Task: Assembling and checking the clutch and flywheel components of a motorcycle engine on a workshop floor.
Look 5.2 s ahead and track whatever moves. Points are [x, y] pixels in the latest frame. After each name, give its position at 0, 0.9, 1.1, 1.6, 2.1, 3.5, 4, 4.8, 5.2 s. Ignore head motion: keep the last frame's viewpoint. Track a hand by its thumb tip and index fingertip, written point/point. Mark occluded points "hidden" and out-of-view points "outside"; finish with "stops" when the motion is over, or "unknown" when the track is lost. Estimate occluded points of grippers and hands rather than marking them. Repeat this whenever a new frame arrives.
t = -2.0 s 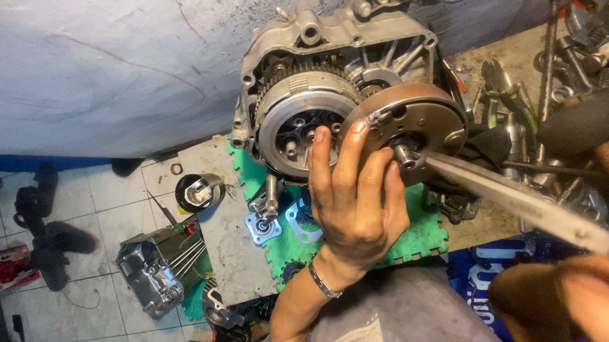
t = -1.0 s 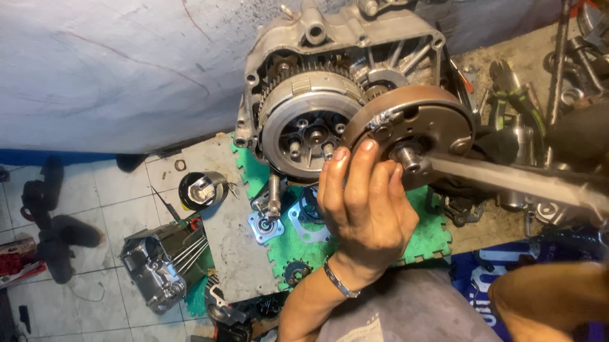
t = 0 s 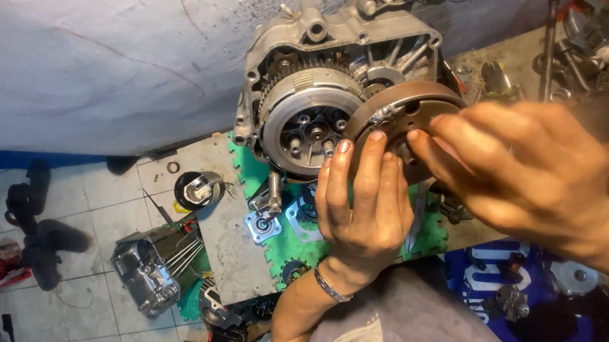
left hand: [389, 159]/[385, 150] [390, 161]/[386, 150] [389, 160]/[386, 149] [390, 163]/[388, 152] [395, 165]/[398, 141] [389, 166]/[390, 153] [389, 150]/[386, 140] [396, 169]/[386, 150] [403, 184]/[394, 153]
right hand: [445, 154]/[418, 140] [423, 156]/[428, 133] [421, 157]/[430, 133] [431, 150]/[426, 129] [423, 174]/[431, 148] [430, 164]/[433, 148] [428, 156]/[430, 141] [427, 162]/[438, 141] [429, 166]/[435, 143]

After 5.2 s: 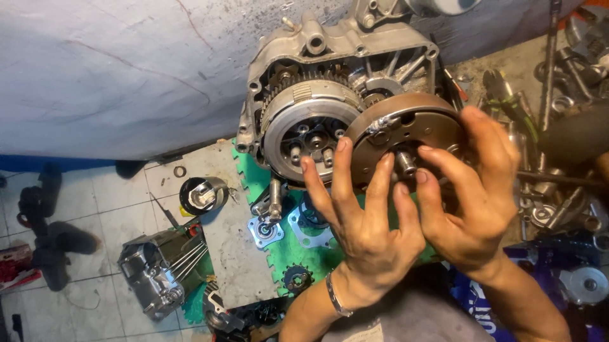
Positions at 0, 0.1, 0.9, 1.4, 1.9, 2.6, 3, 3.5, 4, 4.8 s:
round brown centrifugal clutch drum: [405, 143] [403, 142] [396, 143] [399, 142] [402, 143] [413, 166] [421, 166] [410, 160] [413, 160] [406, 156]
left hand: [397, 188]/[388, 157] [389, 184]/[386, 156] [368, 259]/[375, 256] [380, 183]/[378, 165] [390, 175]/[394, 148] [414, 181]/[446, 136] [428, 185]/[455, 139] [380, 176]/[386, 150] [389, 183]/[383, 168] [392, 186]/[382, 167]
right hand: [423, 169]/[428, 148] [418, 163]/[426, 141] [402, 167]/[444, 140] [402, 165]/[436, 134] [393, 166]/[423, 123] [414, 173]/[429, 139] [442, 174]/[446, 146] [435, 168]/[435, 146] [430, 165]/[432, 151] [426, 168]/[428, 161]

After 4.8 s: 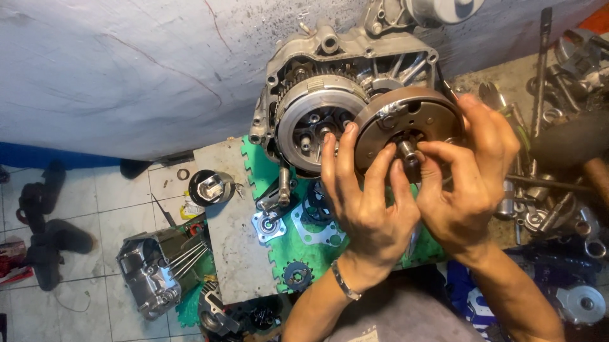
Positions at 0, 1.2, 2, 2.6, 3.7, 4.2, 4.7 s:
left hand: [396, 162]/[388, 144] [400, 152]/[392, 125] [388, 152]/[355, 128] [395, 150]/[390, 132] [394, 156]/[389, 138] [394, 164]/[394, 136] [393, 150]/[398, 124]
right hand: [426, 151]/[429, 142] [437, 147]/[430, 133] [425, 148]/[424, 122] [424, 149]/[425, 128] [411, 149]/[428, 118] [408, 157]/[425, 129] [426, 151]/[421, 118]

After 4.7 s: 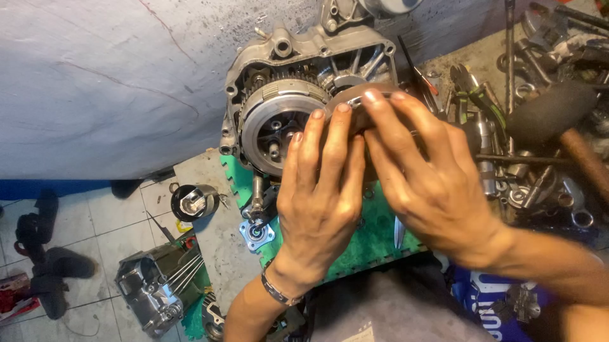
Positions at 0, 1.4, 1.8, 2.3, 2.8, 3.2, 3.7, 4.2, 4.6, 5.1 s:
round brown centrifugal clutch drum: [378, 131] [378, 134] [402, 141] stops
rubber mallet with wooden handle: [569, 135] [569, 135] outside outside outside outside [599, 119] stops
black cloth rag: hidden [461, 148] [461, 148] [461, 148] [461, 148] [446, 151] [467, 135] stops
left hand: [353, 158]/[354, 131] [374, 159]/[390, 128] [532, 196]/[570, 172] [590, 143]/outside [531, 122]/[531, 98] [463, 186]/[456, 174] [454, 183]/[446, 159] [330, 239]/[335, 221] [384, 274]/[383, 255] [447, 261]/[432, 246]
right hand: [388, 155]/[379, 122] [493, 115]/[499, 106] [579, 136]/outside outside outside [596, 161]/outside [543, 131]/[555, 127] [467, 146]/[479, 137] [451, 193]/[442, 178] [525, 148]/[531, 143]

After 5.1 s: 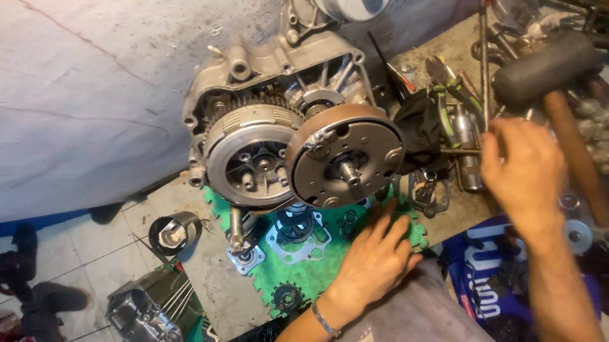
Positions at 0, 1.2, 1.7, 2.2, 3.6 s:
rubber mallet with wooden handle: [556, 100] [556, 100] [556, 100] [548, 108] [605, 80]
left hand: [417, 262]/[401, 249] [413, 251]/[404, 227] [391, 260]/[386, 235] [400, 242]/[393, 220] [480, 194]/[520, 165]
right hand: [476, 137]/[482, 131] [393, 176]/[405, 149] [410, 173]/[421, 159] [533, 121]/[561, 102] [596, 96]/outside

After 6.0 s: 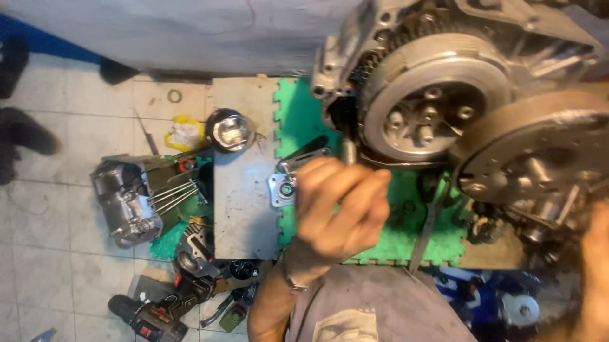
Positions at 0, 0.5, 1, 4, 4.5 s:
round brown centrifugal clutch drum: [538, 152] [538, 152] [538, 152] [518, 144] [493, 109]
left hand: [380, 189]/[381, 177] [488, 258]/[483, 246] [530, 242]/[530, 231] [516, 177]/[520, 152] [464, 153]/[486, 119]

